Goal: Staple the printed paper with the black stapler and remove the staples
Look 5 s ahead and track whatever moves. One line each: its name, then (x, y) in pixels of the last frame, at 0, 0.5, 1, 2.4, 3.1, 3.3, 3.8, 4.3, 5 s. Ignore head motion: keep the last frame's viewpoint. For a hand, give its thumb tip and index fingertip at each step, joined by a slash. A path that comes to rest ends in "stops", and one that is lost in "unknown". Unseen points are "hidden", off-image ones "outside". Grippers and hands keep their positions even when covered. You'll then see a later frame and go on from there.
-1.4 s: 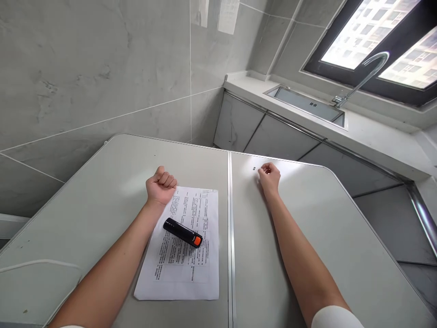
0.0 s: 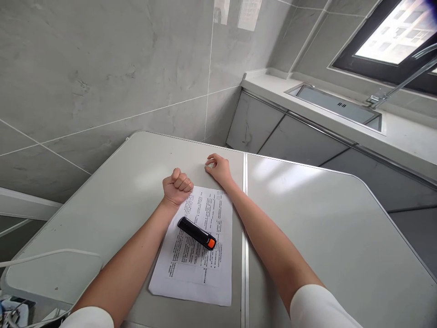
black stapler with orange button: (197, 233) (197, 233) (197, 233) (197, 233) (197, 233) (197, 233) (197, 233) (241, 224) (243, 219)
printed white paper sheets: (197, 247) (197, 247) (197, 247) (197, 246) (198, 243) (207, 241) (231, 240) (238, 237) (235, 235)
left hand: (181, 172)/(173, 182) (182, 173)/(174, 182) (180, 171)/(174, 182) (182, 176)/(174, 183) (183, 174)/(174, 184) (186, 180)/(176, 186) (190, 190)/(180, 188) (213, 200)/(211, 204) (222, 196)/(227, 195)
right hand: (207, 167)/(207, 160) (230, 174)/(227, 173) (275, 195)/(272, 197) (224, 201)/(227, 195) (230, 213)/(225, 205) (240, 214)/(237, 216) (264, 214)/(262, 215) (250, 230)/(257, 217) (249, 223)/(246, 217)

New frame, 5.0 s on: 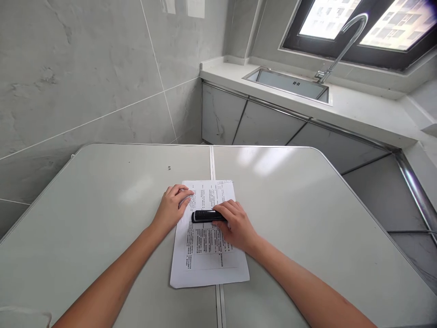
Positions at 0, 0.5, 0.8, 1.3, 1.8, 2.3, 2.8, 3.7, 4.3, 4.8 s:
black stapler with orange button: (210, 216) (211, 216) (210, 216) (210, 215) (208, 215) (209, 220) (207, 218) (206, 221) (202, 227) (182, 233)
left hand: (188, 198)/(194, 195) (186, 198)/(195, 194) (185, 205)/(190, 210) (195, 222)/(198, 209) (196, 225)/(196, 211) (196, 227)/(197, 210) (185, 194)/(199, 195) (184, 194)/(189, 188) (183, 198)/(187, 191) (172, 218)/(185, 202)
right hand: (216, 219)/(212, 213) (218, 223)/(219, 214) (234, 209)/(242, 227) (234, 206)/(247, 222) (231, 208)/(241, 223) (214, 223)/(211, 218) (218, 223)/(209, 227) (219, 219)/(219, 212) (208, 228)/(208, 218) (197, 226)/(187, 231)

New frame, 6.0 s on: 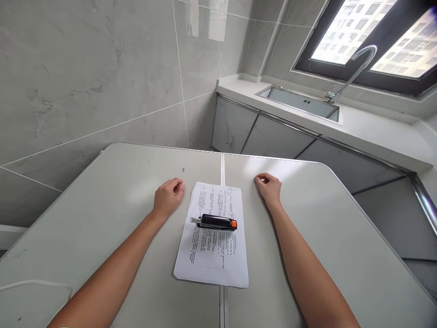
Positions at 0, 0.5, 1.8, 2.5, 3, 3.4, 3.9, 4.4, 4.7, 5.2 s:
black stapler with orange button: (218, 222) (218, 222) (218, 222) (218, 222) (218, 222) (218, 221) (226, 217) (228, 211) stops
left hand: (185, 185)/(185, 189) (186, 187)/(187, 174) (186, 181)/(183, 169) (184, 186)/(187, 185) (188, 185)/(193, 184) (196, 192)/(199, 191) (198, 194)/(197, 191) (198, 196)/(195, 195) (198, 198)/(195, 195) (202, 203)/(204, 200)
right hand: (258, 179)/(256, 180) (260, 174)/(258, 179) (261, 174)/(258, 180) (261, 176)/(258, 180) (266, 176)/(262, 181) (233, 220)/(230, 217) (228, 228)/(225, 217) (229, 219)/(224, 211) stops

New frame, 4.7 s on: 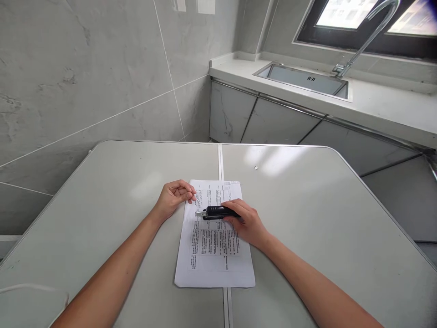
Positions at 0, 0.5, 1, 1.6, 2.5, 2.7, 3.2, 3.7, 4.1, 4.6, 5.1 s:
black stapler with orange button: (221, 212) (222, 213) (228, 208) (229, 211) (233, 207) (233, 207) (224, 215) (270, 183) (262, 193) (257, 198) (245, 199)
printed white paper sheets: (215, 233) (215, 233) (215, 233) (215, 233) (215, 233) (215, 233) (215, 233) (213, 233) (214, 245) (212, 250) (211, 252)
left hand: (193, 195)/(189, 192) (197, 200)/(200, 197) (209, 210)/(209, 195) (210, 214)/(212, 198) (201, 206)/(212, 206) (204, 210)/(211, 209) (208, 210)/(205, 212) (212, 202)/(213, 186) (202, 197)/(209, 195) (197, 193)/(207, 195) (227, 224)/(235, 207)
right hand: (227, 215)/(222, 207) (227, 216)/(222, 208) (233, 211)/(230, 202) (234, 215)/(230, 206) (239, 211)/(238, 201) (239, 212)/(236, 202) (230, 221)/(225, 212) (273, 186)/(275, 177) (265, 195)/(262, 187) (259, 201)/(256, 195) (251, 202)/(239, 193)

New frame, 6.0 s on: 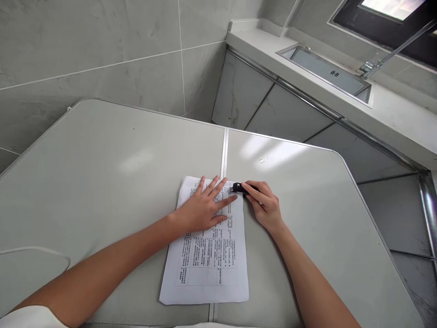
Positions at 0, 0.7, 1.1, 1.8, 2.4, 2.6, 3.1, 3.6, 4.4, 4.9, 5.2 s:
black stapler with orange button: (244, 190) (242, 189) (242, 190) (242, 189) (249, 185) (251, 183) (252, 181) (254, 181) (256, 181) (243, 186) (211, 205)
right hand: (251, 194)/(241, 184) (250, 194)/(237, 185) (249, 194)/(237, 185) (251, 194)/(234, 186) (258, 190)/(250, 178) (261, 188)/(255, 175) (259, 188)/(259, 170) (260, 187)/(261, 174) (258, 187)/(262, 178) (246, 195)/(250, 186) (215, 215)/(214, 209)

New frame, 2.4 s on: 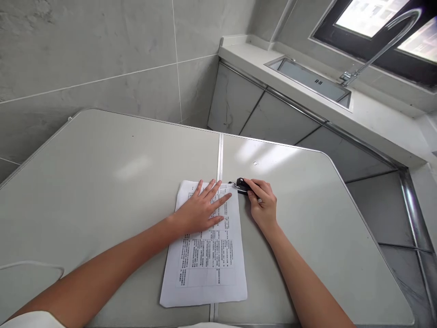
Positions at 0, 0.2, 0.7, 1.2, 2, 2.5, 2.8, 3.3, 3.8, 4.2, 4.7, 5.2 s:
black stapler with orange button: (244, 186) (246, 184) (247, 183) (249, 182) (251, 182) (238, 187) (209, 207) (259, 215) (262, 217) stops
printed white paper sheets: (206, 242) (206, 242) (206, 242) (206, 242) (206, 242) (206, 242) (205, 241) (255, 242) stops
left hand: (224, 218)/(233, 195) (224, 217)/(227, 192) (224, 217)/(224, 193) (224, 217)/(225, 193) (223, 217)/(227, 192) (206, 189)/(212, 177) (174, 171)/(176, 176) (176, 173)/(178, 176) (177, 173)/(178, 176) (176, 173)/(170, 174) (168, 184)/(158, 180) (167, 192)/(158, 187)
right hand: (252, 191)/(244, 179) (256, 189)/(249, 176) (253, 189)/(252, 172) (255, 188)/(255, 176) (253, 187)/(256, 179) (241, 195)/(244, 187) (213, 216)/(212, 209) (262, 221)/(264, 211) (295, 196)/(293, 203) (286, 175)/(287, 182) (284, 178)/(287, 186) (289, 182)/(306, 189)

